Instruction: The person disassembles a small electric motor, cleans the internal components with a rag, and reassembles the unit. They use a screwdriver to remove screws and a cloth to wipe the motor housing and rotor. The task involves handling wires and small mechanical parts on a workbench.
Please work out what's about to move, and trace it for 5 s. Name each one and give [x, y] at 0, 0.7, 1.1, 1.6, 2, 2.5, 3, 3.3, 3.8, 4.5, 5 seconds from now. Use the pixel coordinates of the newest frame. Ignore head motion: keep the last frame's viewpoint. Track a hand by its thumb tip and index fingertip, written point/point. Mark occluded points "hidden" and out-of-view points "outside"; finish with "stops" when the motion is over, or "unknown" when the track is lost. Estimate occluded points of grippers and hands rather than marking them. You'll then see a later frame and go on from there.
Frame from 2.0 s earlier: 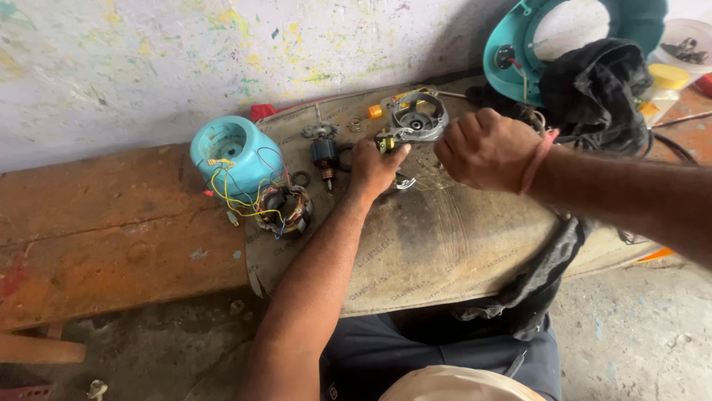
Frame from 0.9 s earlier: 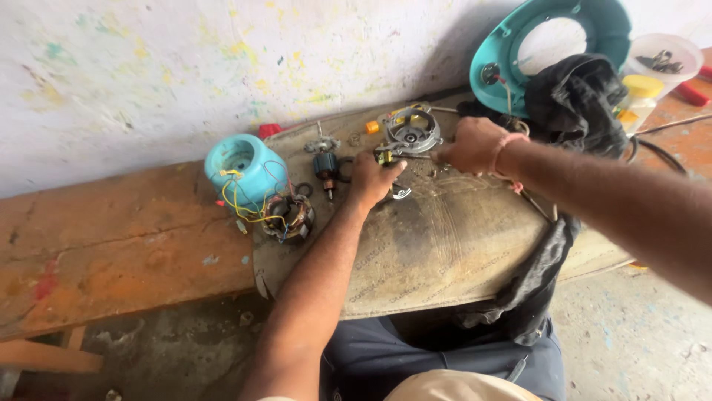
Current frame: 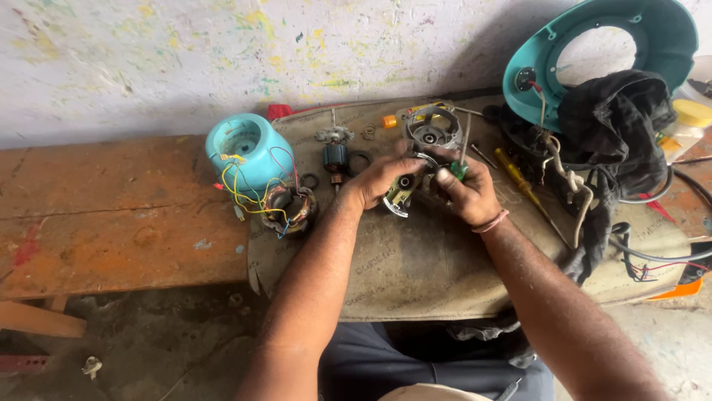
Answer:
metal motor end bracket with brass brush holders: [405, 184] [411, 148] [394, 154] [400, 157] [400, 157] [404, 158] stops
green-handled screwdriver: [462, 154] [446, 148] [454, 138] [463, 150] [458, 168] [451, 166] [448, 166] [449, 161] [458, 162] stops
left hand: [417, 162]/[425, 148] [406, 143]/[399, 125] [398, 139]/[397, 130] [412, 150]/[408, 142] [418, 154]/[413, 146] [418, 155]/[413, 151] [418, 155]/[415, 153] [417, 156]/[414, 152] [417, 155]/[406, 157] [419, 153]/[412, 154] [417, 156]/[413, 147]
right hand: [438, 172]/[431, 153] [421, 180]/[431, 153] [457, 170]/[454, 147] [475, 169]/[483, 144] [476, 181]/[474, 167] [461, 180]/[466, 165] [461, 180]/[461, 167] [472, 167]/[473, 159] [465, 167]/[477, 158] [475, 165]/[486, 162] [464, 175]/[481, 170]

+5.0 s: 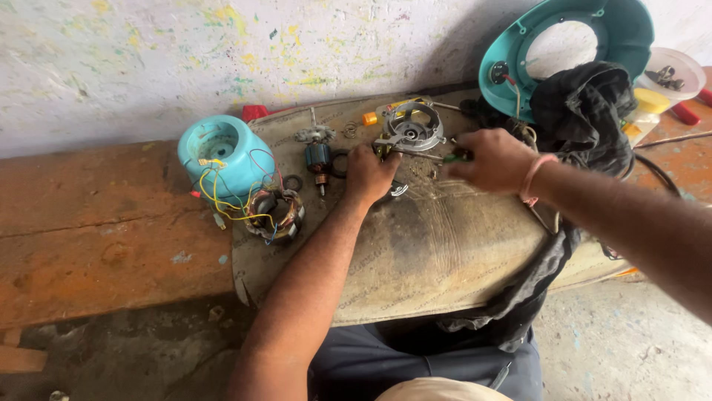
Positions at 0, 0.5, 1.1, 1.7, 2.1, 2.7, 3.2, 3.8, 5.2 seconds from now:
green-handled screwdriver: [445, 158] [438, 158] [437, 163] [429, 152] [442, 158] [435, 152] [444, 152] [442, 155] [429, 153]
left hand: [398, 153]/[393, 144] [403, 153]/[387, 153] [403, 157]/[394, 160] [400, 155]/[387, 167] [400, 154]/[392, 154] [402, 153]/[392, 151] [407, 154]/[397, 149] [405, 153]/[384, 157] [400, 154]/[386, 161]
right hand: [447, 169]/[462, 163] [445, 154]/[466, 171] [448, 164]/[457, 162] [452, 162]/[455, 159] [447, 158]/[449, 148] [439, 159]/[447, 142] [453, 159]/[460, 157] [452, 151]/[457, 156] [455, 157]/[464, 153]

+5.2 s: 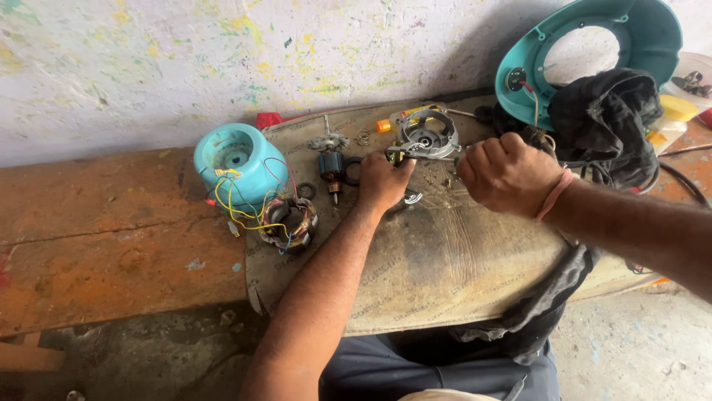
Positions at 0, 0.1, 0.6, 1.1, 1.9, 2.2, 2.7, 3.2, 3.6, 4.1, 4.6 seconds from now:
green-handled screwdriver: [446, 159] [444, 159] [462, 162] [442, 158] [450, 163] [458, 168] [475, 182] [455, 175] [454, 170] [447, 164] [449, 168]
left hand: [414, 158]/[400, 165] [411, 159]/[403, 172] [413, 157]/[401, 161] [409, 160]/[404, 161] [414, 163]/[403, 170] [416, 160]/[408, 162] [415, 157]/[410, 165] [418, 159]/[409, 150] [417, 158]/[406, 145] stops
right hand: [473, 164]/[483, 159] [472, 164]/[484, 161] [461, 170]/[485, 169] [469, 164]/[483, 163] [463, 175]/[476, 159] [454, 178]/[474, 178] [485, 193]/[497, 186] [464, 191]/[475, 180] [462, 183]/[472, 170] [456, 178]/[480, 170] [462, 179]/[479, 170]

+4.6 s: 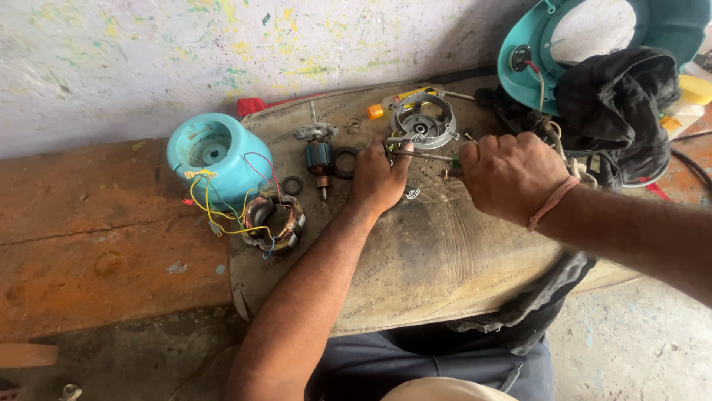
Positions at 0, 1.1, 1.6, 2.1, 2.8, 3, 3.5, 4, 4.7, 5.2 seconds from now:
metal motor end bracket with brass brush holders: [397, 158] [388, 151] [385, 156] [387, 158] [382, 153] [385, 156] [387, 159] [399, 162] [406, 165] [385, 153]
green-handled screwdriver: [448, 160] [487, 141] [455, 162] [455, 162] hidden hidden hidden hidden hidden hidden
dark grey cloth rag: [617, 109] [617, 109] [613, 103] [564, 139] [487, 196] [480, 193] [494, 201] [500, 208] [499, 202] [476, 164]
left hand: [411, 146]/[397, 130] [394, 134]/[390, 127] [388, 133]/[389, 128] [377, 132]/[394, 129] [358, 123]/[389, 125] [364, 121]/[398, 123] [369, 126]/[397, 129] [383, 134]/[405, 134] [392, 134]/[401, 152] [357, 125]/[384, 126]
right hand: [463, 172]/[481, 162] [488, 152]/[501, 113] [627, 98]/[654, 90] unknown

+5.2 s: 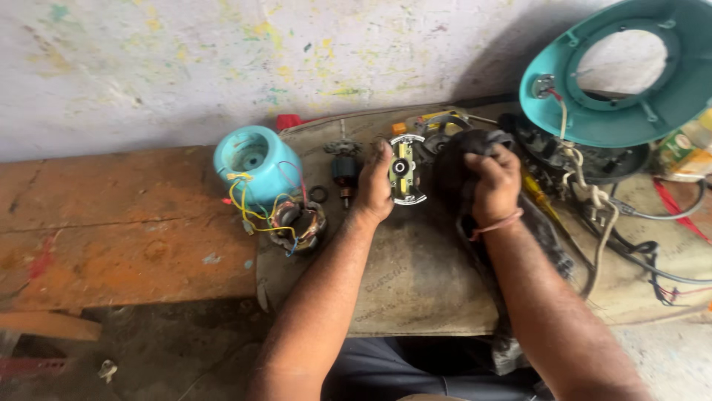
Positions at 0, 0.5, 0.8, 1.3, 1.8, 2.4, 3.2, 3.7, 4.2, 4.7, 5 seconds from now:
metal motor end bracket with brass brush holders: [405, 169] [400, 165] [399, 166] [400, 168] [395, 163] [402, 160] [416, 151] [421, 158] [409, 166] [424, 150] [427, 154]
dark grey cloth rag: [489, 184] [495, 205] [495, 204] [493, 202] [456, 183] [485, 195] [489, 199] [489, 202] [482, 177] [479, 212] [491, 214]
left hand: [381, 143]/[406, 145] [380, 140]/[401, 138] [380, 141]/[399, 141] [379, 140]/[392, 144] [375, 138]/[390, 137] [386, 140]/[404, 140] [396, 146]/[411, 146] [404, 153]/[417, 158] [391, 142]/[407, 141] [403, 145]/[414, 147] [409, 147]/[418, 144]
right hand: [467, 161]/[461, 154] [426, 200]/[411, 174] [420, 201]/[408, 183] [416, 204]/[396, 169] [455, 173]/[447, 153] [426, 210]/[411, 176] [420, 211]/[412, 178] [425, 210]/[411, 176] [482, 178]/[479, 153] [392, 221]/[404, 183] [414, 215]/[408, 202]

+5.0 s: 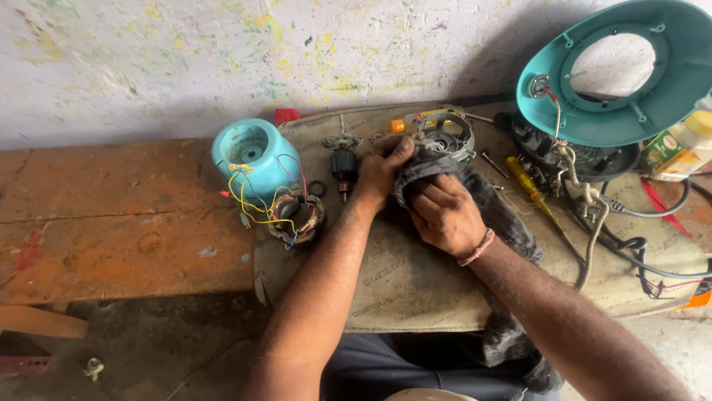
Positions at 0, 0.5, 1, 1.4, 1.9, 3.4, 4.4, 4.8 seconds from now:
metal motor end bracket with brass brush holders: [427, 148] [431, 148] [411, 168] [407, 164] [420, 150] [402, 159] [410, 168] [408, 163]
dark grey cloth rag: [489, 208] [492, 209] [494, 211] [500, 176] [500, 210] [499, 164] [499, 205] [495, 200]
left hand: [410, 141]/[418, 138] [416, 141]/[423, 140] [409, 140]/[418, 142] [392, 136]/[404, 135] [401, 141]/[417, 149] [386, 139]/[404, 148] [395, 139]/[410, 146] [392, 139]/[406, 152]
right hand: [414, 208]/[408, 195] [410, 208]/[411, 181] [422, 202]/[421, 179] [473, 167]/[484, 156] [424, 190]/[421, 179] [457, 158]/[463, 145] [430, 173]/[431, 159] [447, 169]/[451, 151]

